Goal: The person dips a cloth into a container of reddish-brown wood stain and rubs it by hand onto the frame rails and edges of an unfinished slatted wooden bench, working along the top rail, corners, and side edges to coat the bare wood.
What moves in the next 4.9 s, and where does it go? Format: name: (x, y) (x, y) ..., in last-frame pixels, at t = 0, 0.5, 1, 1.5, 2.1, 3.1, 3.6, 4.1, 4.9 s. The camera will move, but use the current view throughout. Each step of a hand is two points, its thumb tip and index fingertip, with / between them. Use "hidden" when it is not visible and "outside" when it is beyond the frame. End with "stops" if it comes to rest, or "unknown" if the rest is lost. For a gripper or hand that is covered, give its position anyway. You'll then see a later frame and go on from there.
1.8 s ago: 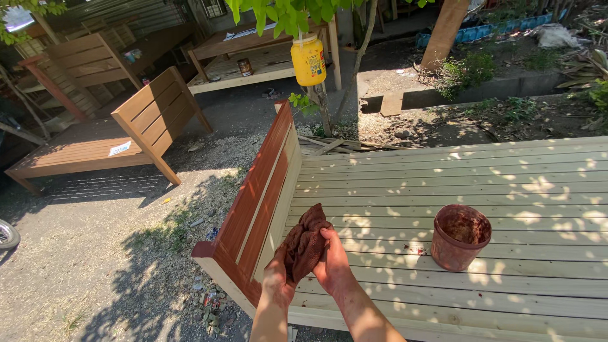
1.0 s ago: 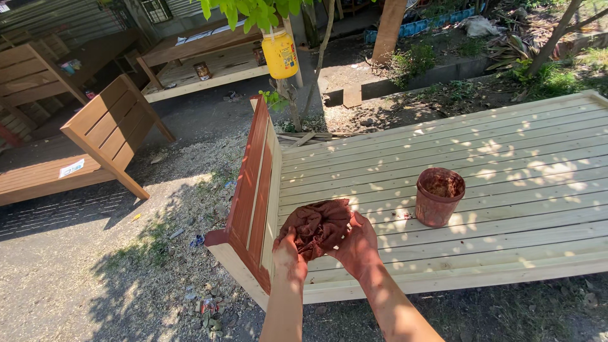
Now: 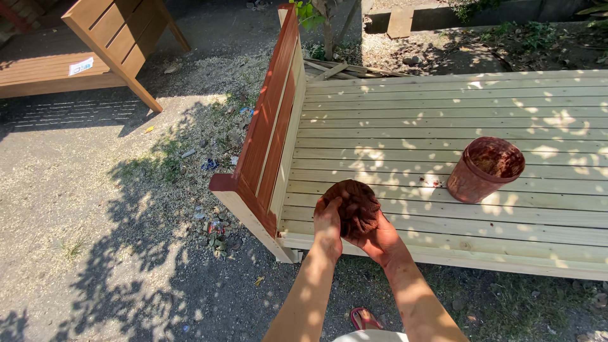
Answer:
reddish-brown stained cloth: (352, 206) (332, 203) (313, 194) (314, 208) (280, 239) (280, 241) (287, 202) (285, 203) (283, 205)
left hand: (336, 199)/(337, 191) (316, 196)/(316, 190) (293, 193)/(292, 186) (294, 220)/(296, 214) (272, 277)/(274, 269) (273, 297)/(275, 292) (272, 281)/(276, 279) (278, 258)/(280, 252) (296, 207)/(292, 198)
right hand: (374, 202)/(351, 198) (351, 197)/(332, 197) (330, 186)/(309, 186) (319, 206)/(321, 197) (278, 243)/(287, 230) (283, 241)/(288, 235) (287, 205)/(288, 201) (279, 268)/(286, 256) (281, 214)/(290, 203)

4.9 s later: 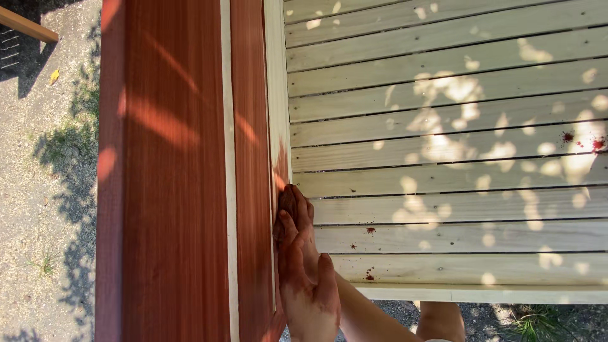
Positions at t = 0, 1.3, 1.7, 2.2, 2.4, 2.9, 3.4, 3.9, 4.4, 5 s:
reddish-brown stained cloth: (286, 202) (281, 176) (273, 32) (281, 174) (277, 134) (270, 47) (280, 10) (290, 172) (279, 26) (278, 125)
left hand: (322, 257)/(306, 227) (304, 197)/(297, 183) (296, 205)/(291, 192) (287, 218)/(285, 203) (284, 223)/(281, 209) (305, 178)/(286, 163) (306, 199)/(297, 188) (300, 189)/(295, 174) (305, 127)/(289, 115) (284, 138)/(268, 128)
right hand: (287, 220)/(297, 194) (276, 179)/(284, 154) (272, 33)/(283, 21) (282, 189)/(286, 164) (280, 230)/(280, 205) (272, 50)/(274, 30) (280, 8)/outside (298, 181)/(294, 162) (283, 24)/(285, 15) (277, 140)/(281, 113)

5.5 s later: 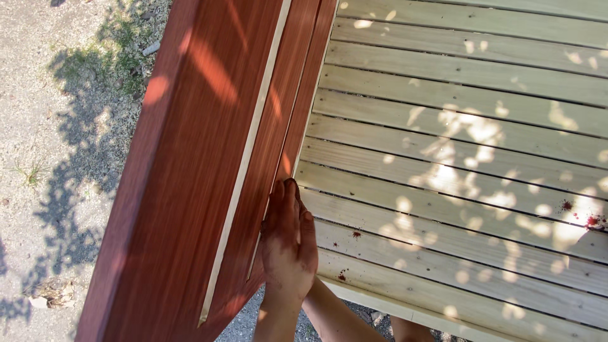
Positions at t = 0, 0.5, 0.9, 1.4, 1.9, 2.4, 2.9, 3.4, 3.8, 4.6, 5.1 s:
reddish-brown stained cloth: (288, 188) (318, 247) (342, 296) (416, 271) (419, 257) (415, 264) (297, 260) (318, 260) (337, 269) (422, 303) outside
left hand: (306, 213)/(291, 183) (311, 243)/(306, 205) (320, 245)/(327, 216) (312, 250)/(310, 231) (310, 290)/(308, 272) (335, 246)/(335, 229) (267, 291)/(270, 274) (278, 306)/(282, 289) (267, 313)/(270, 295) (341, 309)/(347, 288) (436, 331)/(449, 313)
right hand: (283, 226)/(291, 206) (280, 280)/(280, 264) (354, 288)/(340, 270) (444, 261)/(417, 248) (454, 247)/(417, 236) (439, 254)/(403, 242) (295, 278)/(290, 248) (323, 286)/(310, 258) (321, 285)/(325, 263) (418, 330)/(411, 301) outside

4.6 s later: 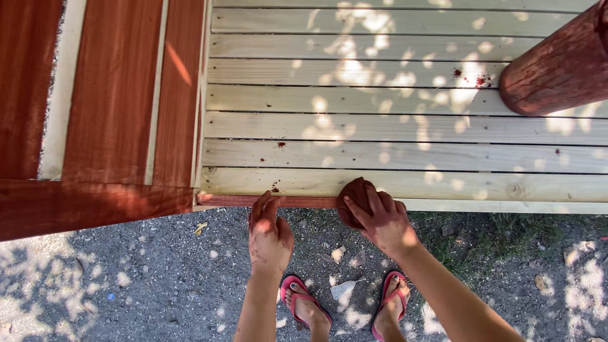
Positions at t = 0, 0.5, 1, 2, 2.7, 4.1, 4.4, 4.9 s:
reddish-brown stained cloth: (356, 200) (519, 213) (516, 225) (227, 222) (394, 228) (565, 252) (534, 239) outside
left hand: (278, 221)/(280, 198) (370, 215)/(377, 195) (396, 212)/(401, 192) (216, 205)/(225, 185) (278, 198)/(288, 181) (530, 214)/(542, 205) (551, 205)/(563, 200) (552, 207)/(566, 205)
right hand: (359, 229)/(345, 199) (513, 242)/(513, 209) (487, 242)/(517, 211) (200, 246)/(216, 214) (381, 249)/(386, 218) (581, 251)/(606, 260) (522, 229)/(563, 251) outside

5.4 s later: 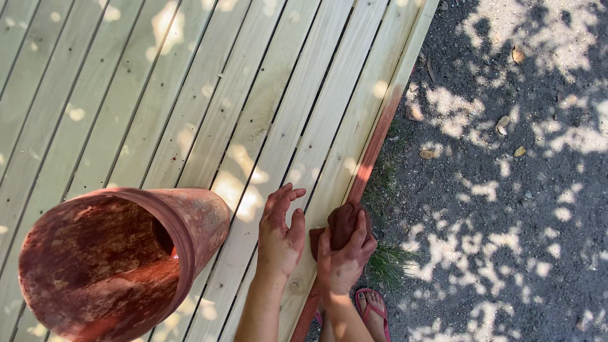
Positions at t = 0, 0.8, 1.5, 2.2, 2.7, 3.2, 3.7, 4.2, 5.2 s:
reddish-brown stained cloth: (339, 226) (383, 101) outside (397, 94) (410, 51) outside outside outside outside
left hand: (298, 212)/(302, 193) (338, 174)/(342, 157) (387, 76)/(390, 61) (374, 80)/(378, 65) (376, 79)/(381, 62) outside outside outside outside
right hand: (329, 227)/(365, 209) (378, 103)/(411, 77) outside (385, 94)/(421, 86) (406, 48)/(439, 36) outside outside outside outside

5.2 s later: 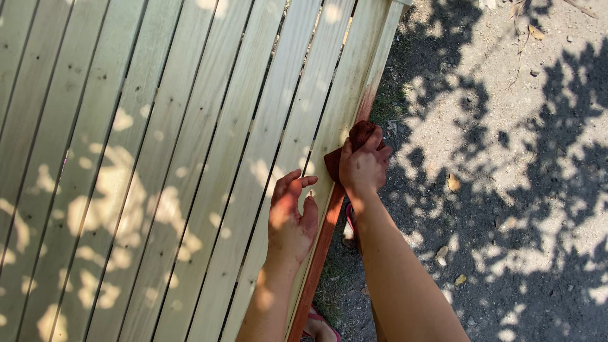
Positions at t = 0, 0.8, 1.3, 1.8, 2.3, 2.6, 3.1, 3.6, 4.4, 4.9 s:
reddish-brown stained cloth: (355, 145) (378, 56) (399, 6) (372, 76) (369, 89) (343, 171) (347, 120) outside (381, 29) (389, 8)
left hand: (309, 196)/(307, 175) (369, 67)/(371, 50) (348, 63)/(350, 47) (352, 67)/(353, 51) (338, 91)/(338, 73) (314, 122)/(313, 103) (319, 127)/(315, 111) (364, 48)/(358, 30) (369, 24)/(363, 7) (365, 33)/(361, 16)
right hand: (347, 142)/(383, 127) (361, 76)/(394, 47) (388, 26)/outside (375, 99)/(367, 59) (364, 114)/(364, 72) (343, 203)/(334, 169) (362, 140)/(337, 122) (389, 4)/outside (389, 47)/(371, 15) (402, 34)/(380, 10)

